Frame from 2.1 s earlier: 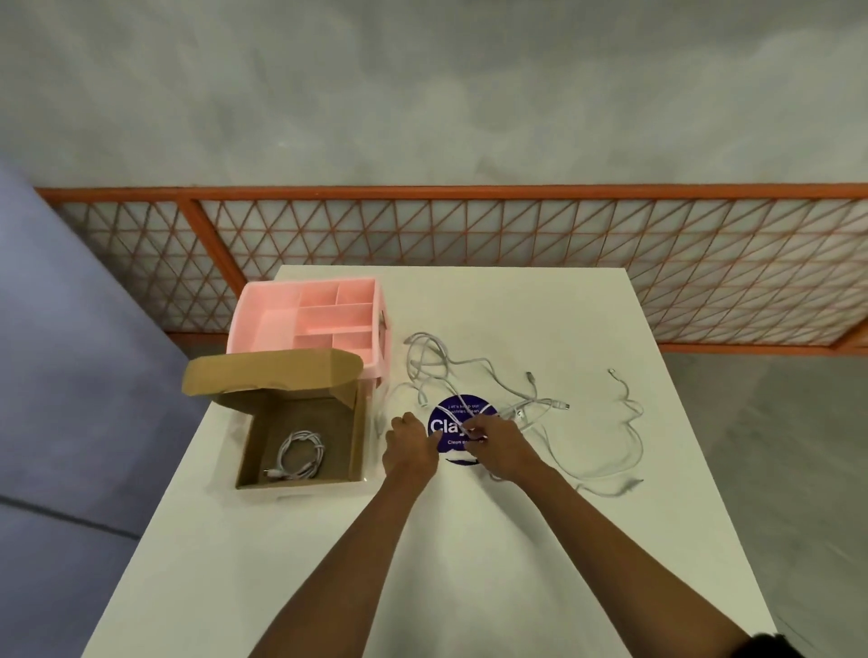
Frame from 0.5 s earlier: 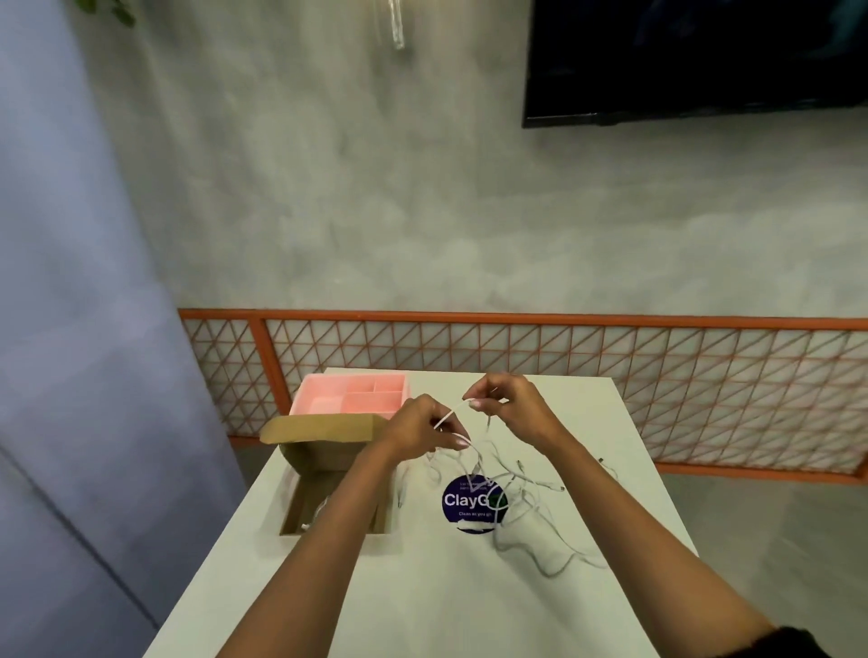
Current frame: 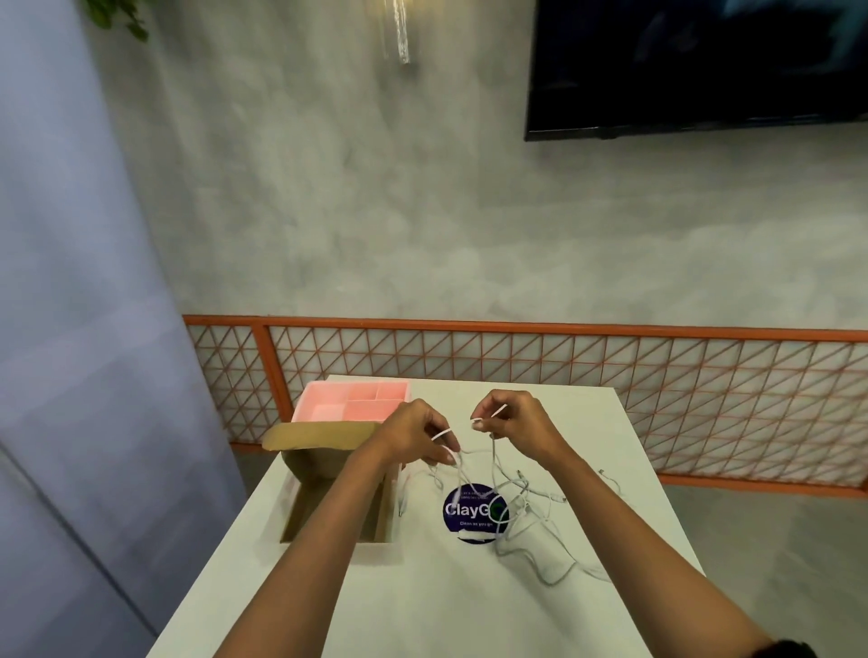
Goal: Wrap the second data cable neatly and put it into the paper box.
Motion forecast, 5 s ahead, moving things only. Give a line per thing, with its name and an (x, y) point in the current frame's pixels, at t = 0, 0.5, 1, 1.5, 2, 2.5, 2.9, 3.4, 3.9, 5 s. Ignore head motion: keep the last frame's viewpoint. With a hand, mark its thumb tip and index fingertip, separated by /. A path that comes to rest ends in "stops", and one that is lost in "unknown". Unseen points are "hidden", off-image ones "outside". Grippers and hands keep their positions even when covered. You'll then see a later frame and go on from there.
white data cable: (491, 437) (488, 390) (492, 425) (454, 377) (423, 430) (434, 401) (439, 401) (436, 378) (412, 405) (440, 391)
left hand: (455, 458)/(458, 447) (452, 399)/(467, 421) (452, 398)/(457, 423) (413, 372)/(444, 377) (405, 377)/(429, 382) (423, 389)/(452, 412) (437, 396)/(457, 418) (422, 383)/(435, 397) (408, 361)/(424, 355) (437, 388)/(472, 392)
right hand: (473, 426)/(475, 422) (492, 383)/(494, 381) (458, 397)/(456, 411) (464, 377)/(460, 397) (427, 433)/(434, 462) (437, 372)/(441, 384) (431, 373)/(446, 382) (462, 367)/(458, 383) (437, 430)/(438, 455) (445, 352)/(446, 365)

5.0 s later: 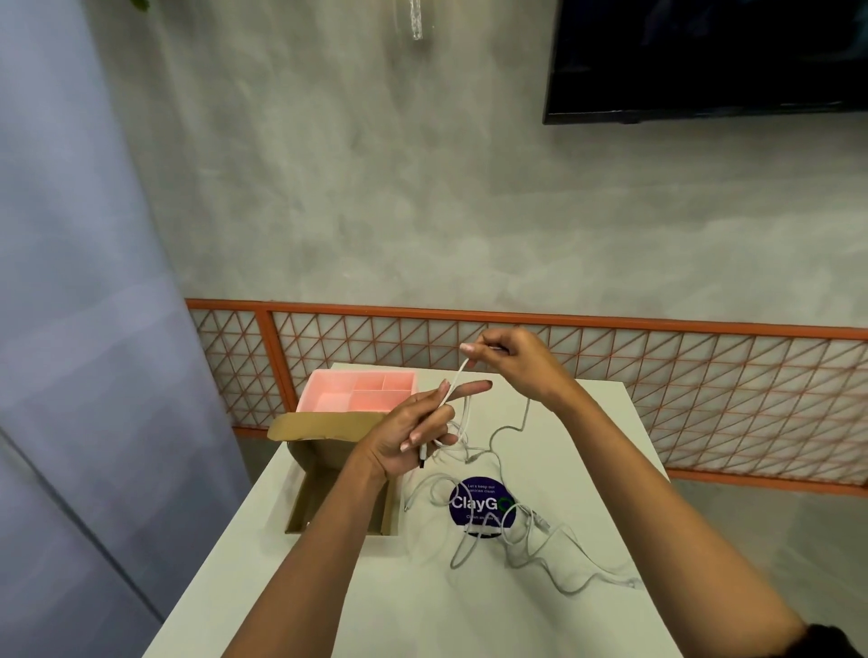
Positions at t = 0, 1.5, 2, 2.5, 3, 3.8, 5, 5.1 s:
white data cable: (454, 387) (453, 375) (453, 371) (439, 391) (448, 416) (465, 403) (468, 384) (473, 384)
left hand: (452, 384)/(488, 388) (440, 363)/(438, 381) (443, 364)/(476, 364) (440, 359)/(456, 346) (453, 391)/(468, 395) (457, 383)/(447, 404) (446, 362)/(452, 388) (456, 369)/(459, 395)
right hand: (460, 346)/(461, 359) (480, 344)/(475, 353) (493, 338)/(486, 351) (449, 422)/(453, 453) (453, 399)/(467, 418) (469, 365)/(468, 398) (500, 381)/(497, 386) (510, 364)/(505, 369)

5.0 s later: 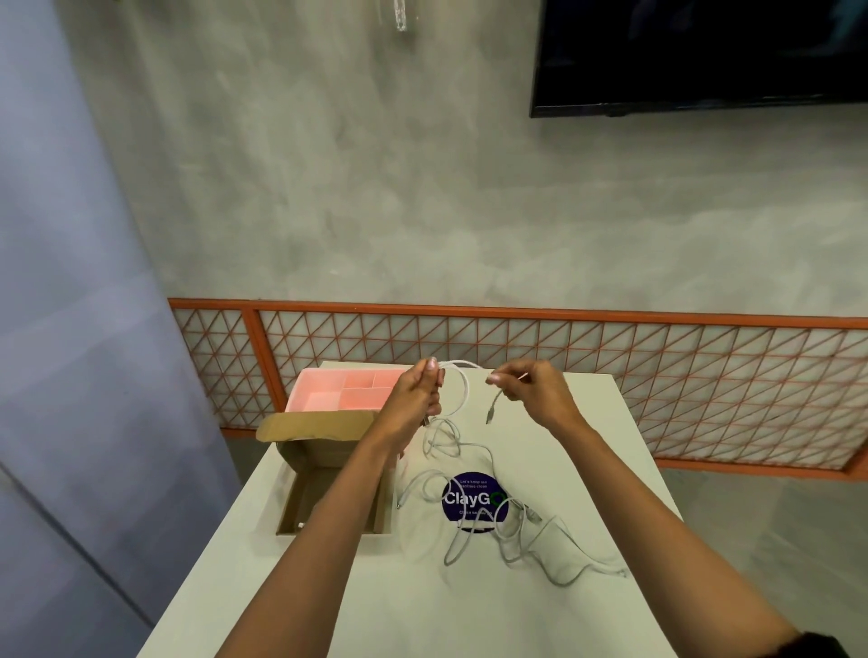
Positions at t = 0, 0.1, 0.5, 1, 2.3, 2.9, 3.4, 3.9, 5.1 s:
left hand: (436, 358)/(442, 384) (446, 365)/(450, 391) (448, 365)/(450, 390) (443, 366)/(452, 390) (453, 375)/(453, 390) (453, 369)/(457, 388) (444, 368)/(445, 386) (437, 366)/(438, 390) (448, 367)/(446, 369)
right hand: (491, 376)/(487, 381) (500, 359)/(495, 364) (472, 370)/(465, 377) (463, 406)/(469, 397) (495, 347)/(481, 347) (468, 380)/(455, 385) (451, 399)/(459, 391) (455, 385)/(444, 388) (485, 361)/(481, 363)

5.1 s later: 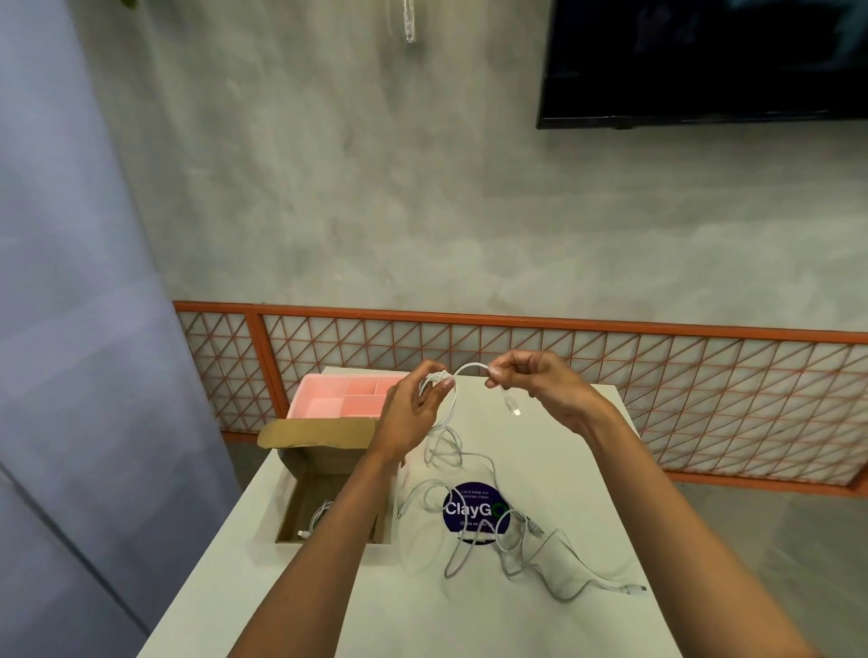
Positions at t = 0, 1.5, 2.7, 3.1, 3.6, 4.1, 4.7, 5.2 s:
white data cable: (446, 384) (447, 383) (457, 396) (448, 396) (462, 393) (447, 386) (447, 385) (453, 379)
left hand: (452, 377)/(450, 379) (455, 371)/(454, 378) (446, 380)/(452, 397) (467, 386)/(461, 387) (469, 380)/(463, 384) (462, 372)/(450, 380) (453, 368)/(449, 366) (470, 368)/(468, 365)
right hand: (490, 371)/(486, 373) (453, 401)/(443, 395) (500, 364)/(491, 370) (498, 382)/(491, 385) (472, 389)/(468, 386) (459, 392)/(451, 387) (485, 367)/(472, 370) (479, 376)/(478, 373)

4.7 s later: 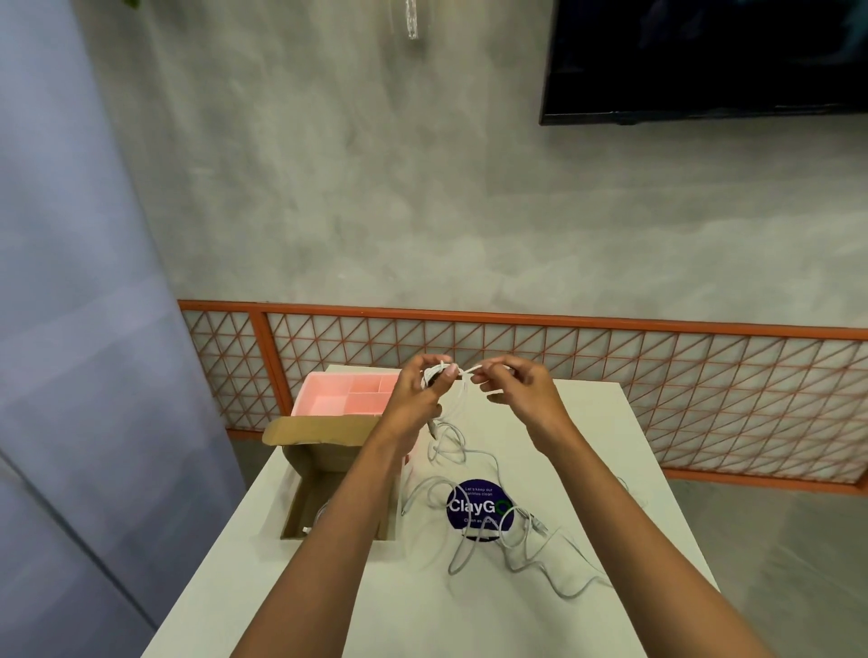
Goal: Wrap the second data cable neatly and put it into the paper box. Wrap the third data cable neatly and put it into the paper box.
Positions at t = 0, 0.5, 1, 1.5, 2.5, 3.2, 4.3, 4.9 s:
white data cable: (450, 383) (456, 377) (451, 373) (454, 383) (451, 404) (407, 486) (346, 515) (349, 517)
grey data cable: (506, 545) (506, 545) (506, 545) (506, 545) (506, 545) (506, 545) (506, 545) (470, 536)
left hand: (456, 366)/(452, 364) (472, 365)/(471, 362) (462, 356)/(458, 355) (467, 371)/(467, 361) (442, 382)/(448, 394) (398, 489)/(406, 484) (339, 510)/(328, 512) (408, 490)/(402, 501)
right hand: (487, 364)/(475, 368) (482, 374)/(481, 370) (489, 368)/(477, 369) (469, 380)/(462, 378) (460, 421)/(459, 417) (426, 488)/(429, 484) (368, 514)/(372, 512) (438, 479)/(445, 478)

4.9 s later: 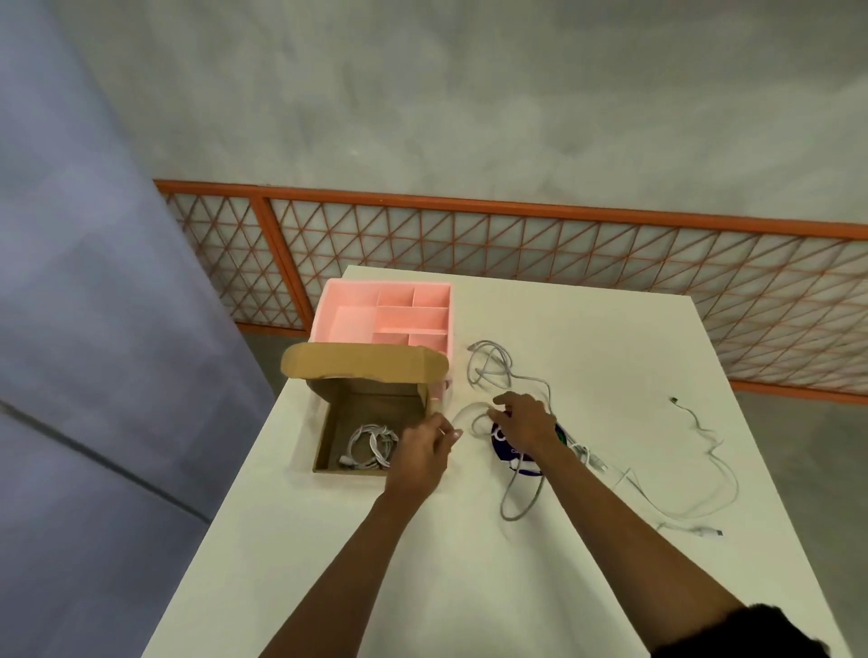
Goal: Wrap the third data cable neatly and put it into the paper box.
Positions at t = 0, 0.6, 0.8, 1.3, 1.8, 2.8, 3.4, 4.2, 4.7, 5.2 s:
grey data cable: (519, 468) (591, 441) (616, 433) (641, 421) (663, 342) (632, 390) (672, 377) (576, 309) (514, 334) (542, 338)
left hand: (457, 428)/(450, 438) (507, 374)/(502, 364) (527, 344)/(536, 359) (600, 303)/(597, 333) (570, 288)/(599, 317) (535, 316)/(555, 336) (549, 319)/(580, 351) (571, 278)/(619, 303) (517, 266)/(551, 272) (534, 313)/(543, 321)
right hand: (489, 412)/(495, 408) (557, 367)/(561, 392) (587, 372)/(590, 394) (611, 340)/(598, 361) (622, 270)/(613, 267) (585, 285)/(573, 310) (577, 280)/(574, 287) (581, 295)/(572, 332) (524, 368)/(530, 409) (574, 284)/(579, 318)

